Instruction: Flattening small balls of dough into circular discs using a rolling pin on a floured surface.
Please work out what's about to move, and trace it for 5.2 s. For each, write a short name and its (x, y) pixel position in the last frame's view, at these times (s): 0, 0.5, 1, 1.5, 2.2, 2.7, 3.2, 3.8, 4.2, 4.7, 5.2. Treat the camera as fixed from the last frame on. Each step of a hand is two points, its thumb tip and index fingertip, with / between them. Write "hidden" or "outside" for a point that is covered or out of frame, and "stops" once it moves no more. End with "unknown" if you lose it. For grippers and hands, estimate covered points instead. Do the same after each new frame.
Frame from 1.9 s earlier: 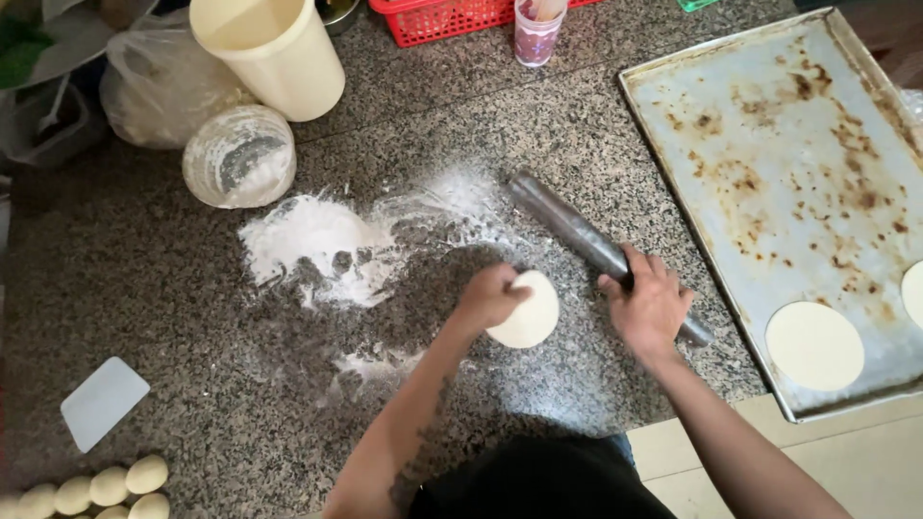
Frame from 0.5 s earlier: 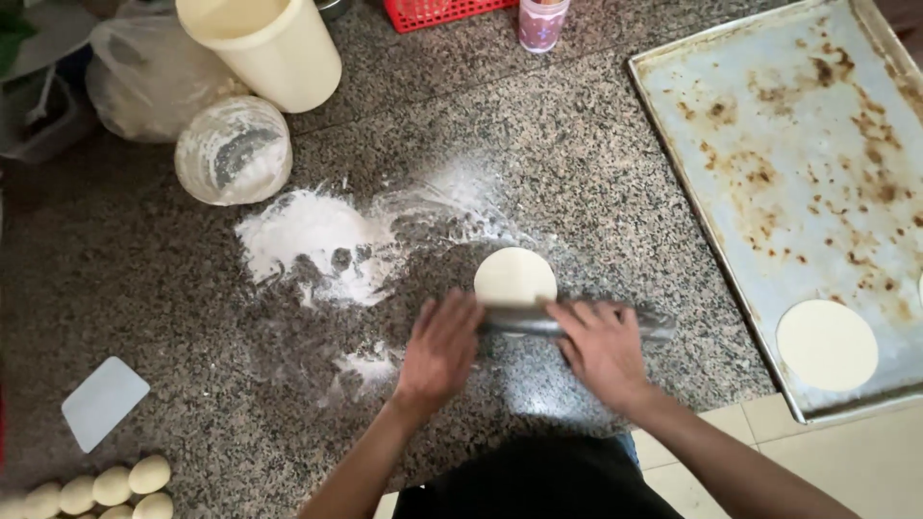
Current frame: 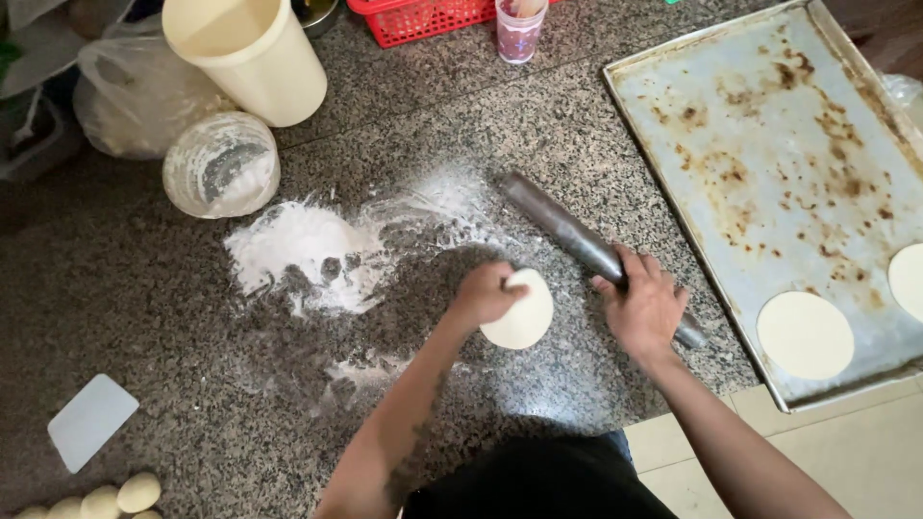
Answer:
dark metal rolling pin: (600, 259) (529, 321) (504, 282) (512, 286) (591, 259) (568, 255) (516, 301) (535, 336) (591, 264) (559, 263) (525, 305)
flat dough disc: (516, 308) (494, 293) (494, 293) (494, 293) (503, 290) (500, 294) (500, 294) (500, 294) (508, 299) (499, 298) (499, 298)
left hand: (528, 292)/(513, 287) (469, 325)/(453, 290) (446, 227)/(425, 198) (460, 244)/(442, 203) (496, 272)/(477, 236) (462, 299)/(449, 270) (466, 266)/(443, 233) (459, 354)/(468, 321) (495, 275)/(471, 261) (454, 301)/(445, 268) (472, 267)/(449, 234)
right hand: (594, 282)/(613, 252) (528, 338)/(522, 307) (499, 234)/(517, 200) (498, 241)/(522, 201) (584, 281)/(603, 251) (562, 276)/(575, 246) (502, 271)/(511, 233) (535, 355)/(526, 320) (582, 287)/(600, 256) (554, 283)/(566, 252) (514, 279)/(526, 244)

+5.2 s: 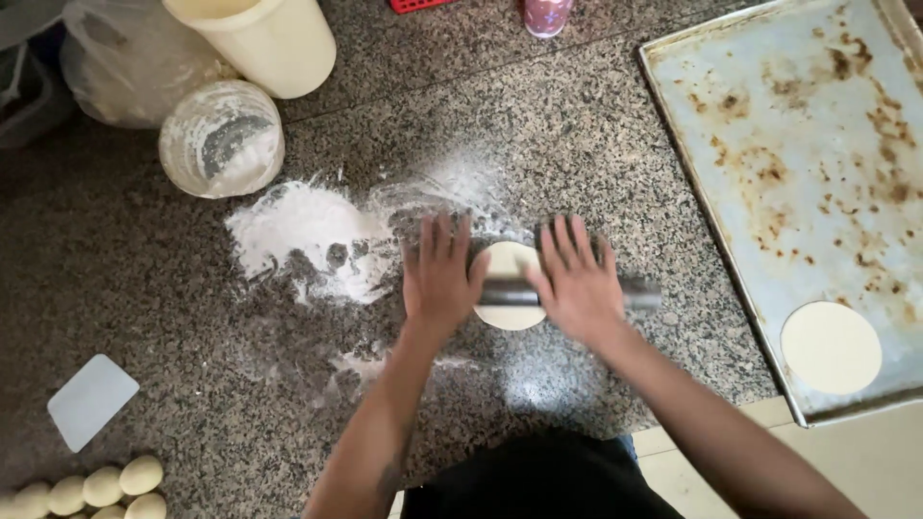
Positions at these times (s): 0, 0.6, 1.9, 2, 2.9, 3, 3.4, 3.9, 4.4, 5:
dark metal rolling pin: (539, 293) (537, 281) (598, 242) (568, 261) (545, 308) (539, 295) (545, 315) (624, 258) (608, 245) (538, 286)
flat dough disc: (511, 285) (511, 285) (521, 284) (513, 281) (513, 281) (513, 281) (513, 281) (519, 281) (533, 282) (519, 280)
left hand: (484, 251)/(461, 215) (487, 246)/(460, 202) (494, 276)/(487, 282) (464, 291)/(450, 257) (496, 318)/(484, 280) (492, 278)/(474, 239) (489, 340)/(495, 301) (514, 259)/(507, 231) (508, 279)/(503, 280) (483, 243)/(461, 205)
right hand: (528, 265)/(542, 227) (525, 243)/(542, 200) (590, 261)/(612, 232) (563, 280)/(577, 248) (543, 301)/(555, 264) (537, 264)/(552, 228) (531, 334)/(539, 284) (613, 282)/(634, 248) (600, 266)/(620, 235) (534, 251)/(547, 215)

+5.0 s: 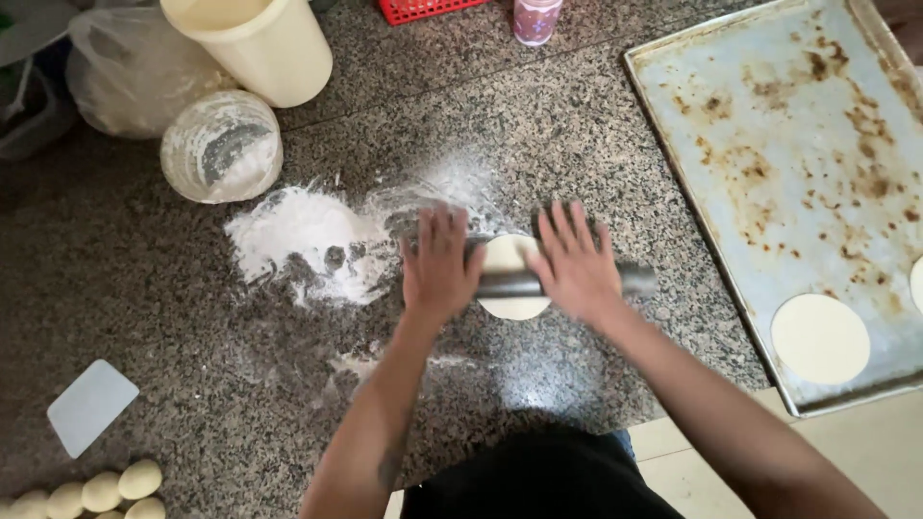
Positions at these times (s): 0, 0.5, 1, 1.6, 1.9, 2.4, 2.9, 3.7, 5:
dark metal rolling pin: (534, 283) (546, 318) (615, 243) (542, 301) (532, 282) (534, 291) (548, 316) (619, 237) (527, 267)
flat dough disc: (513, 277) (513, 277) (513, 279) (514, 274) (514, 274) (514, 274) (514, 274) (544, 276) (510, 270)
left hand: (479, 242)/(457, 206) (479, 334)/(483, 300) (510, 255)/(491, 255) (492, 312)/(477, 276) (482, 245)/(461, 206) (492, 280)/(481, 243) (489, 332)/(499, 302) (539, 263)/(535, 269) (486, 236)/(459, 194)
right hand: (529, 249)/(540, 214) (547, 335)/(534, 299) (605, 266)/(629, 233) (543, 322)/(536, 288) (523, 250)/(533, 213) (529, 271)/(538, 231) (550, 334)/(543, 301) (610, 256)/(633, 227) (524, 230)/(535, 189)

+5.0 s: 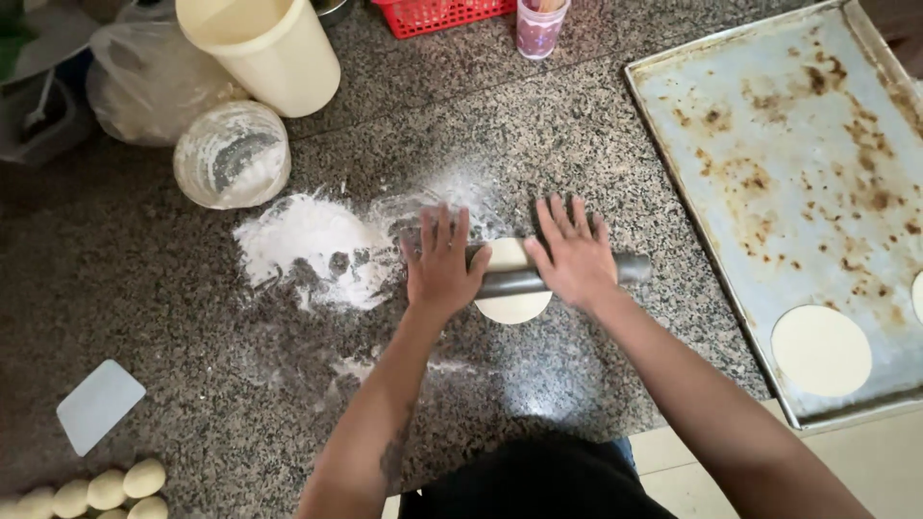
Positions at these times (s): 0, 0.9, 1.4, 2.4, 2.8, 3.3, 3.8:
dark metal rolling pin: (531, 278) (443, 249) (428, 210) stops
flat dough disc: (512, 281) (508, 285) (516, 300) (793, 266) (878, 228) (888, 221) (899, 228)
left hand: (488, 247)/(463, 205) (425, 294)/(410, 267) (524, 280)/(518, 271) (793, 237)/(778, 230) (869, 203)/(861, 193) (873, 198)/(873, 185) (897, 207)/(889, 194)
right hand: (526, 241)/(538, 201) (515, 258)/(516, 241) (530, 281)/(530, 275) (818, 270)/(794, 261) (908, 236)/(890, 241) outside/(910, 252) outside/(922, 260)

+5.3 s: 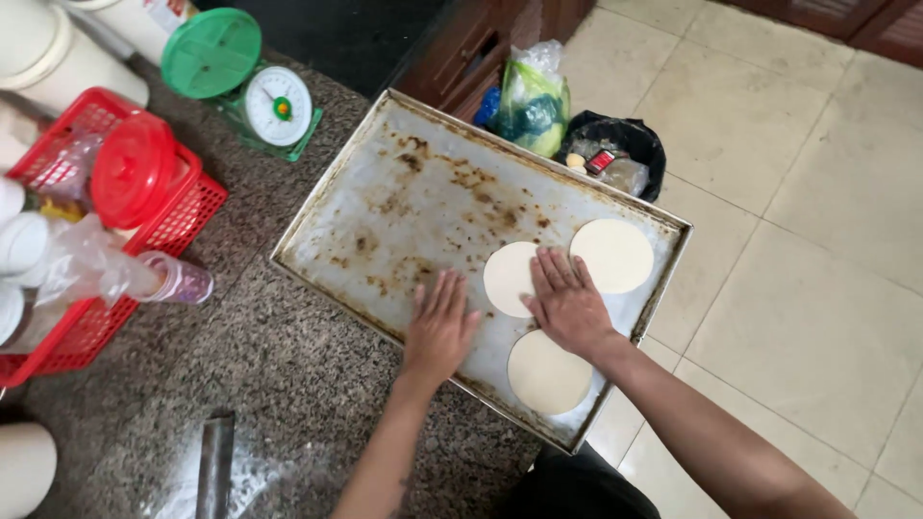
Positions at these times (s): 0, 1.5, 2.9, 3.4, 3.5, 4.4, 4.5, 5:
dark metal rolling pin: (215, 473) outside outside stops
left hand: (479, 309)/(462, 274) outside outside outside outside outside outside outside
right hand: (526, 298)/(534, 261) outside outside outside outside outside outside outside

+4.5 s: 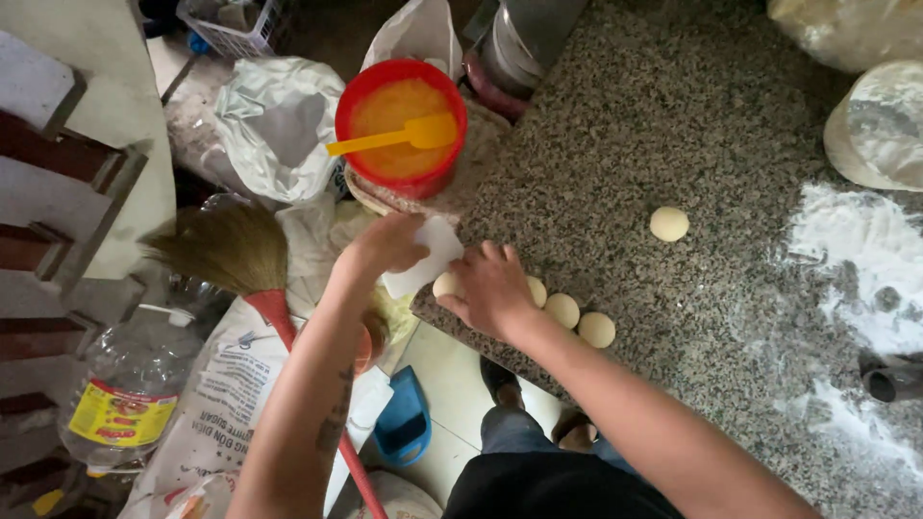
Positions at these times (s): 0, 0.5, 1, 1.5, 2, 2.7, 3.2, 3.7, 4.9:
white plastic dough scraper: (424, 257) (422, 297) (425, 304) (414, 288) (471, 251) (474, 276) (449, 260) (440, 296) (453, 279)
small dough ball: (447, 287) (446, 286) (479, 289) (692, 266) (705, 273) stops
small dough ball: (484, 299) (484, 299) (484, 299) (484, 299) (489, 282) (640, 233) (740, 221) (729, 220) (729, 220)
small dough ball: (479, 321) (479, 321) (479, 321) (479, 321) (479, 321) (479, 321) (479, 321) (460, 321) (775, 271)
left hand: (424, 253)/(420, 228) (424, 286)/(400, 271) (430, 296)/(409, 290) (412, 280)/(384, 254) (470, 246)/(469, 223) (473, 273)/(467, 249) (452, 257)/(447, 223) (454, 294)/(454, 264) (450, 276)/(445, 250)
right hand: (443, 299)/(458, 271) (442, 310)/(449, 271) (453, 303)/(464, 259) (677, 261)/(691, 248) (497, 281)/(515, 272) (626, 231)/(657, 207) (726, 207)/(745, 192) (449, 336)/(456, 294) (746, 251)/(773, 238)

